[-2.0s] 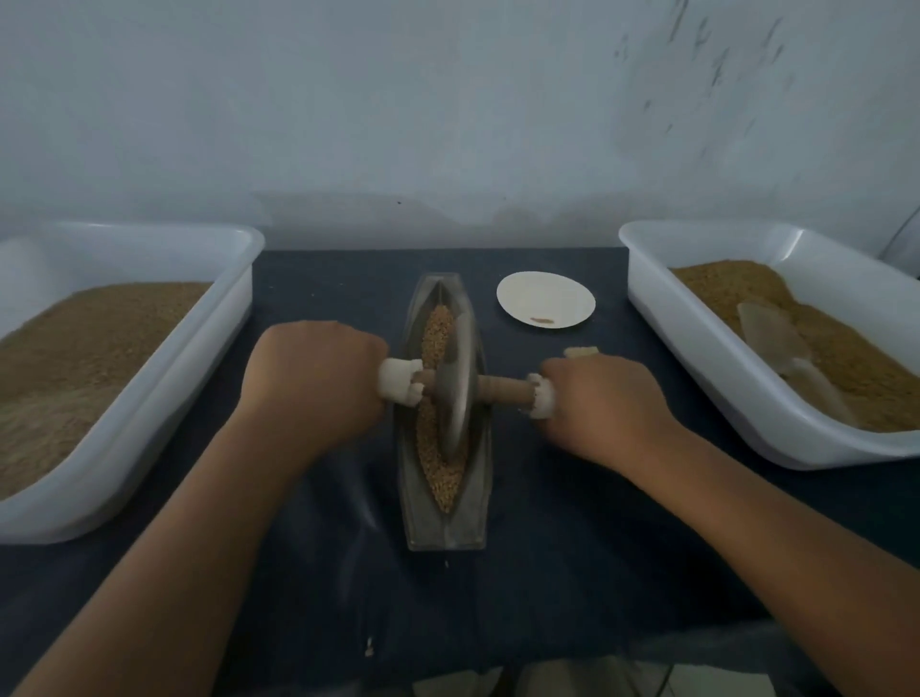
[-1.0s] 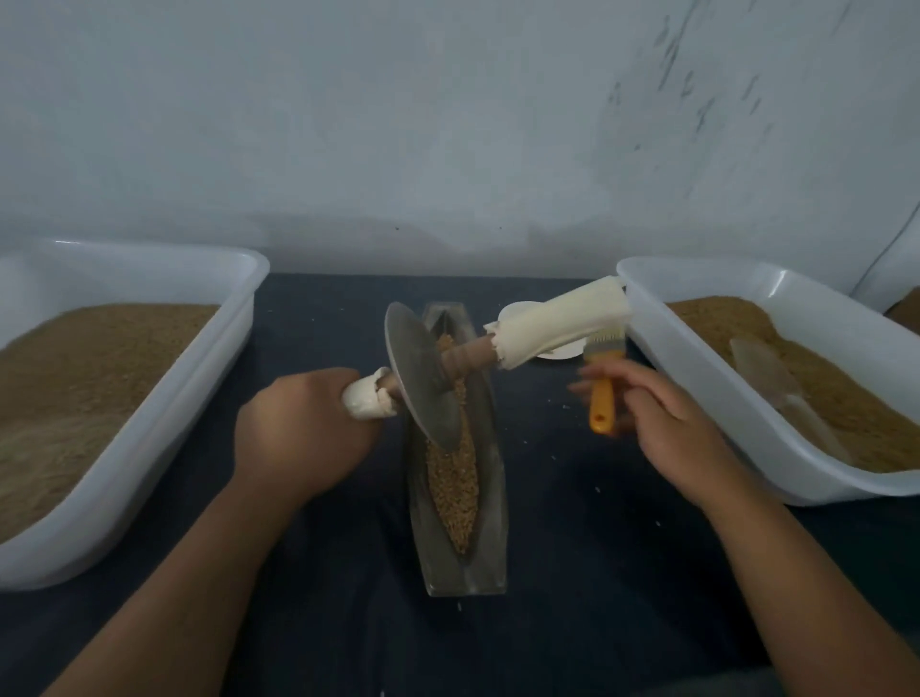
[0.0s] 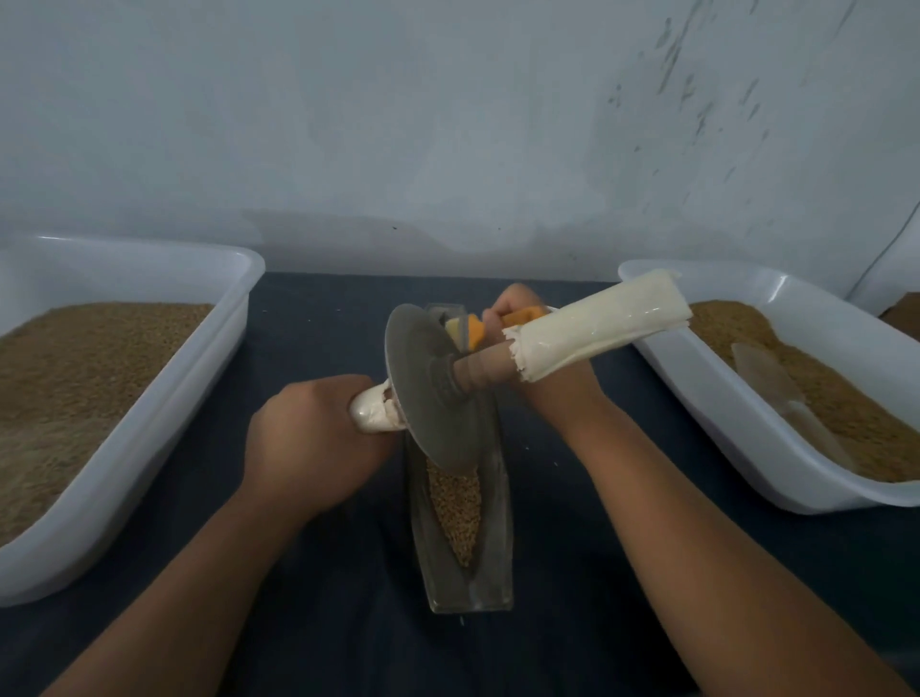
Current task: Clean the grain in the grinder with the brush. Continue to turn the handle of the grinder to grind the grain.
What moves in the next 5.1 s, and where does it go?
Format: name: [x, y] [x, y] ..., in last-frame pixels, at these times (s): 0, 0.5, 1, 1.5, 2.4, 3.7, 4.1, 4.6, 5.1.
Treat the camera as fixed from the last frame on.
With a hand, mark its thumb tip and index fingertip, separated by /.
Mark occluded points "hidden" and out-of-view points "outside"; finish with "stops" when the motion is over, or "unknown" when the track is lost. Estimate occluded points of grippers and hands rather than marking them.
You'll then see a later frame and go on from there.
metal grinding wheel with white-wrapped wooden handles: [438, 382] [437, 384] [419, 355] [413, 350] [415, 348] [425, 370] [448, 406] [443, 361] [456, 372]
orange-handled brush: [492, 326] [521, 366] [559, 420] [509, 428] [499, 415] [613, 422] hidden hidden hidden
left hand: [388, 422]/[377, 416] [386, 419]/[361, 433] [392, 404]/[379, 401] [371, 407]/[362, 419] [372, 407]/[359, 416] [369, 408]/[343, 419] [376, 418]/[349, 430] [383, 383]/[360, 381] [386, 384]/[365, 383]
right hand: [486, 325]/[507, 336] [465, 369]/[483, 365] [564, 349]/[556, 399] [490, 375]/[504, 419] [485, 369]/[502, 408] [672, 465]/[599, 407] [541, 445]/[540, 383] [520, 357]/[542, 360] [512, 361]/[550, 385]

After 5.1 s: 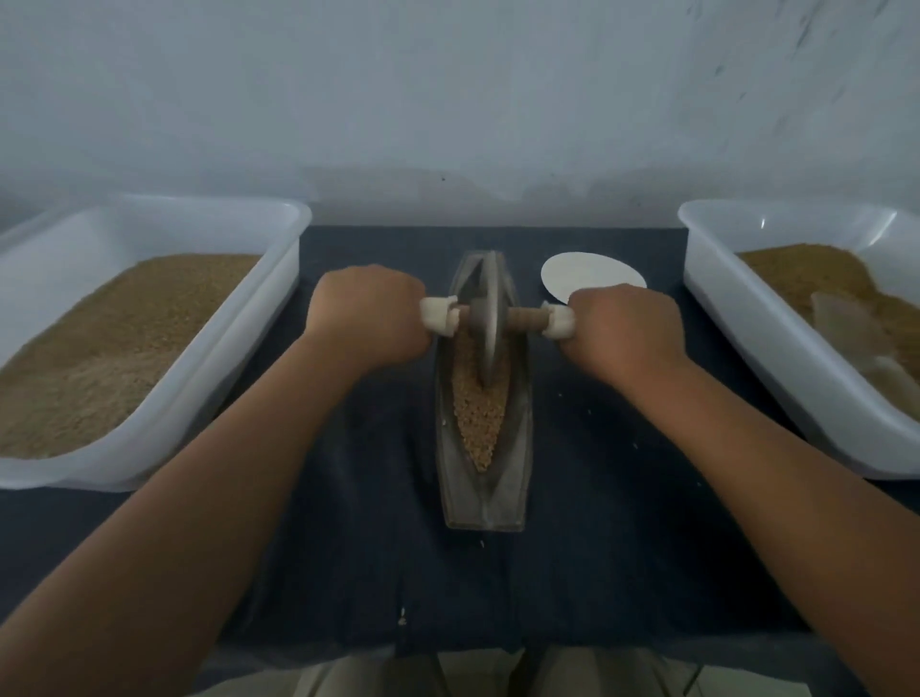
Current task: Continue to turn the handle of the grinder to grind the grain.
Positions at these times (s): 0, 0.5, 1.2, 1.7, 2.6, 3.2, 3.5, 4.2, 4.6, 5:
metal grinding wheel with white-wrapped wooden handles: [490, 318] [482, 343] [484, 316] [486, 333] [486, 321] [488, 325] [481, 374] [477, 357] [474, 330] [477, 355]
left hand: [421, 328]/[400, 326] [412, 364]/[396, 359] [418, 339]/[401, 335] [417, 354]/[401, 350] [423, 341]/[404, 337] [422, 334]/[402, 332] [410, 380]/[386, 375] [416, 360]/[392, 358] [423, 346]/[397, 348] [417, 355]/[396, 353]
right hand: [549, 307]/[588, 333] [560, 339]/[601, 356] [550, 298]/[589, 317] [560, 325]/[602, 346] [557, 317]/[592, 334] [551, 319]/[592, 340] [579, 400]/[606, 394] [578, 376]/[599, 376] [570, 340]/[587, 335] [577, 379]/[599, 377]

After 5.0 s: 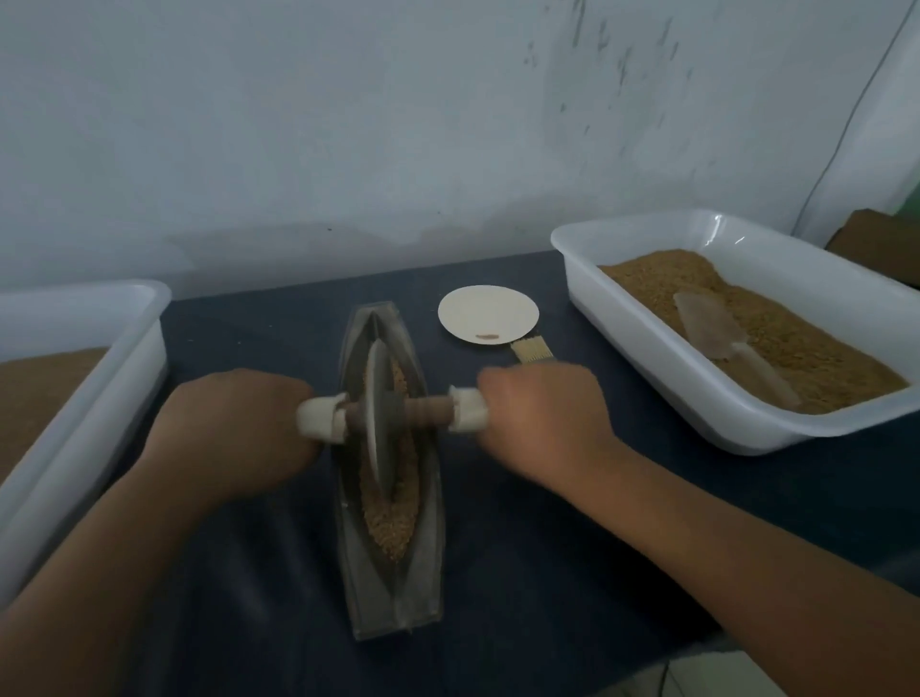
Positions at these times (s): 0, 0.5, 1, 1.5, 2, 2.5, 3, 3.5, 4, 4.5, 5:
metal grinding wheel with white-wrapped wooden handles: [379, 415] [382, 439] [383, 404] [371, 381] [384, 409] [386, 434] [372, 419] [374, 382] [376, 369] [381, 374] [395, 422]
left hand: [312, 429]/[290, 431] [300, 481]/[278, 478] [312, 430]/[286, 430] [315, 419]/[291, 424] [316, 427]/[286, 431] [308, 463]/[282, 461] [307, 459]/[283, 456] [314, 415]/[291, 420] [313, 400]/[287, 403] [315, 398]/[292, 400] [302, 463]/[277, 457]
right hand: [486, 417]/[505, 412] [490, 429]/[511, 422] [467, 392]/[496, 394] [464, 360]/[485, 364] [473, 394]/[499, 396] [487, 434]/[514, 430] [489, 404]/[508, 403] [461, 358]/[492, 368] [450, 346]/[485, 357] [450, 351]/[490, 369] [477, 412]/[519, 416]

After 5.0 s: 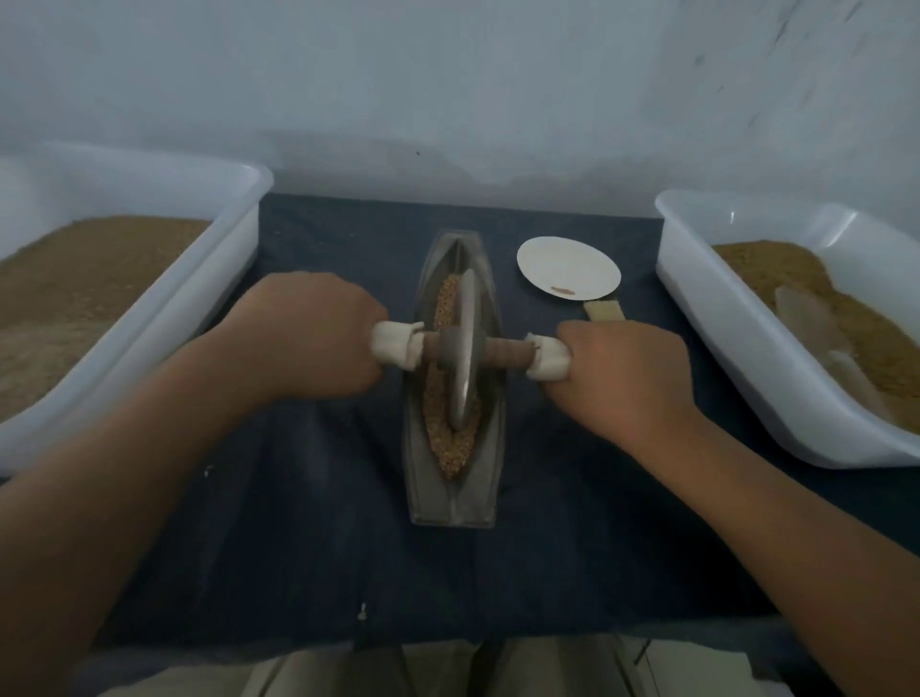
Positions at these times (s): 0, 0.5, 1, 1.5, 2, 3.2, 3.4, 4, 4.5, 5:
metal grinding wheel with white-wrapped wooden handles: [464, 348] [452, 349] [463, 303] [465, 278] [463, 313] [459, 341] [457, 276] [460, 304] [466, 359] [456, 338]
left hand: [372, 364]/[351, 353] [362, 380]/[345, 375] [384, 316]/[370, 314] [396, 287]/[374, 283] [384, 322]/[364, 317] [377, 350]/[357, 349] [397, 290]/[370, 289] [389, 310]/[367, 312] [366, 370]/[345, 361] [368, 341]/[346, 342]
right hand: [543, 358]/[586, 371] [546, 351]/[584, 364] [535, 304]/[571, 326] [531, 273]/[562, 299] [536, 317]/[574, 335] [540, 348]/[584, 366] [536, 267]/[563, 290] [542, 295]/[572, 318] [547, 353]/[594, 378] [562, 343]/[590, 353]

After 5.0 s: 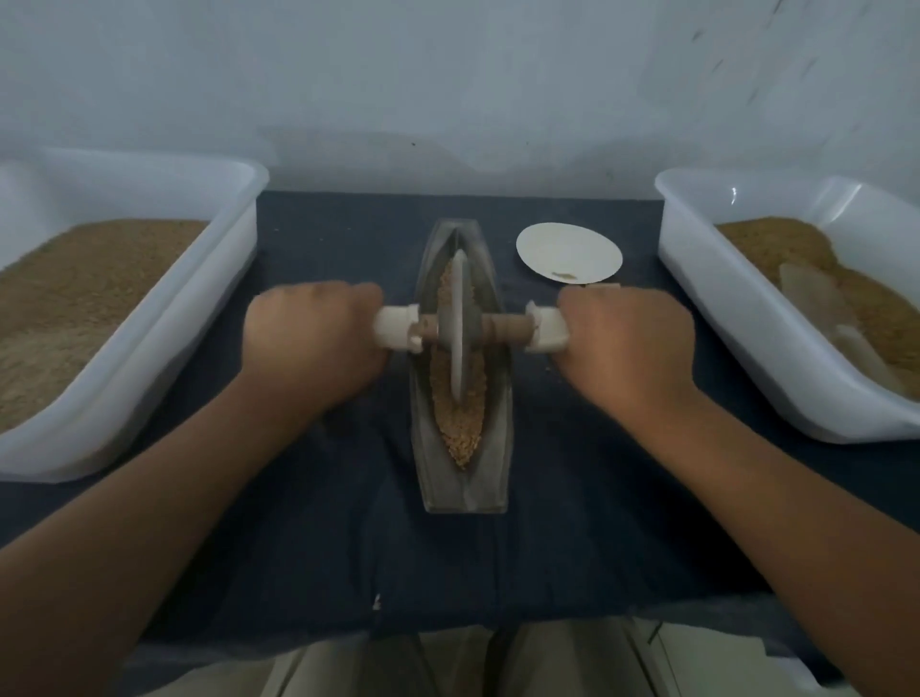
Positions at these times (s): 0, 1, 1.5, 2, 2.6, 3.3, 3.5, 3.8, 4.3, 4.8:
metal grinding wheel with white-wrapped wooden handles: [459, 328] [458, 273] [463, 333] [460, 350] [467, 340] [458, 359] [463, 291] [464, 324] [461, 271] [459, 283]
left hand: [371, 334]/[349, 336] [389, 289]/[367, 286] [373, 349]/[350, 344] [361, 368]/[341, 363] [371, 355]/[348, 353] [360, 380]/[334, 374] [384, 302]/[364, 297] [379, 333]/[360, 328] [395, 282]/[374, 284] [384, 300]/[365, 298]
right hand: [565, 328]/[593, 337] [542, 262]/[566, 281] [548, 334]/[590, 346] [561, 355]/[600, 360] [547, 332]/[594, 352] [557, 352]/[601, 364] [537, 287]/[572, 307] [543, 321]/[586, 340] [531, 261]/[570, 286] [532, 271]/[572, 290]

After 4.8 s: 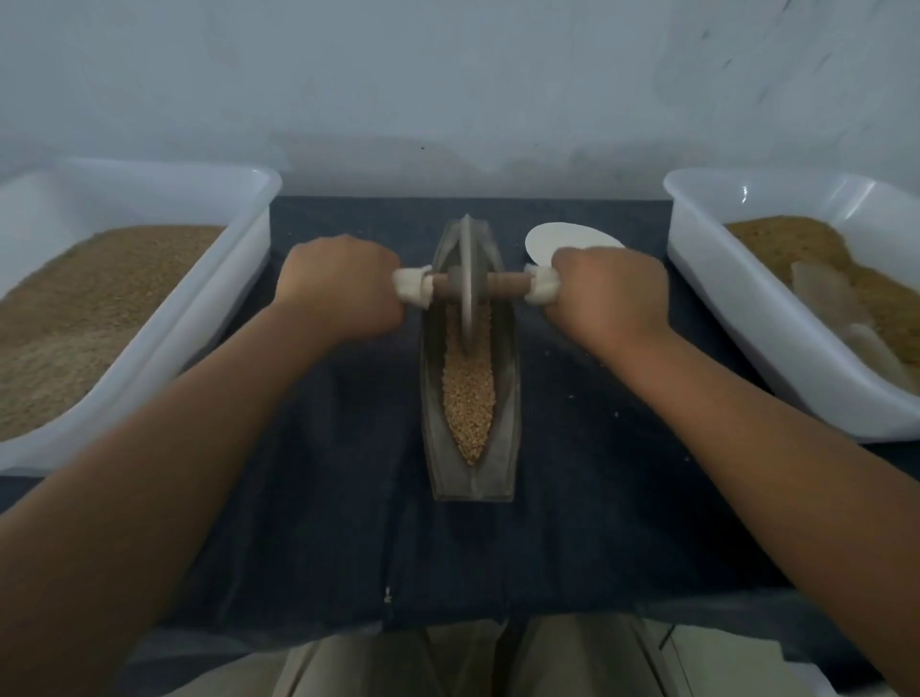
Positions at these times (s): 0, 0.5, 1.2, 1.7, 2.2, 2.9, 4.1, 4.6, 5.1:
metal grinding wheel with white-wrapped wooden handles: [467, 285] [480, 323] [466, 302] [464, 342] [468, 346] [466, 336] [470, 345] [476, 334] [471, 292]
left hand: [394, 302]/[375, 301] [386, 328]/[366, 325] [391, 316]/[368, 317] [379, 362]/[352, 356] [378, 367]/[352, 362] [379, 352]/[353, 349] [377, 360]/[351, 357] [380, 347]/[357, 344] [399, 300]/[379, 300]
right hand: [540, 272]/[580, 291] [551, 325]/[594, 343] [550, 297]/[583, 313] [557, 329]/[598, 348] [557, 324]/[607, 346] [554, 319]/[601, 339] [558, 348]/[602, 358] [547, 329]/[598, 347] [540, 288]/[580, 310]

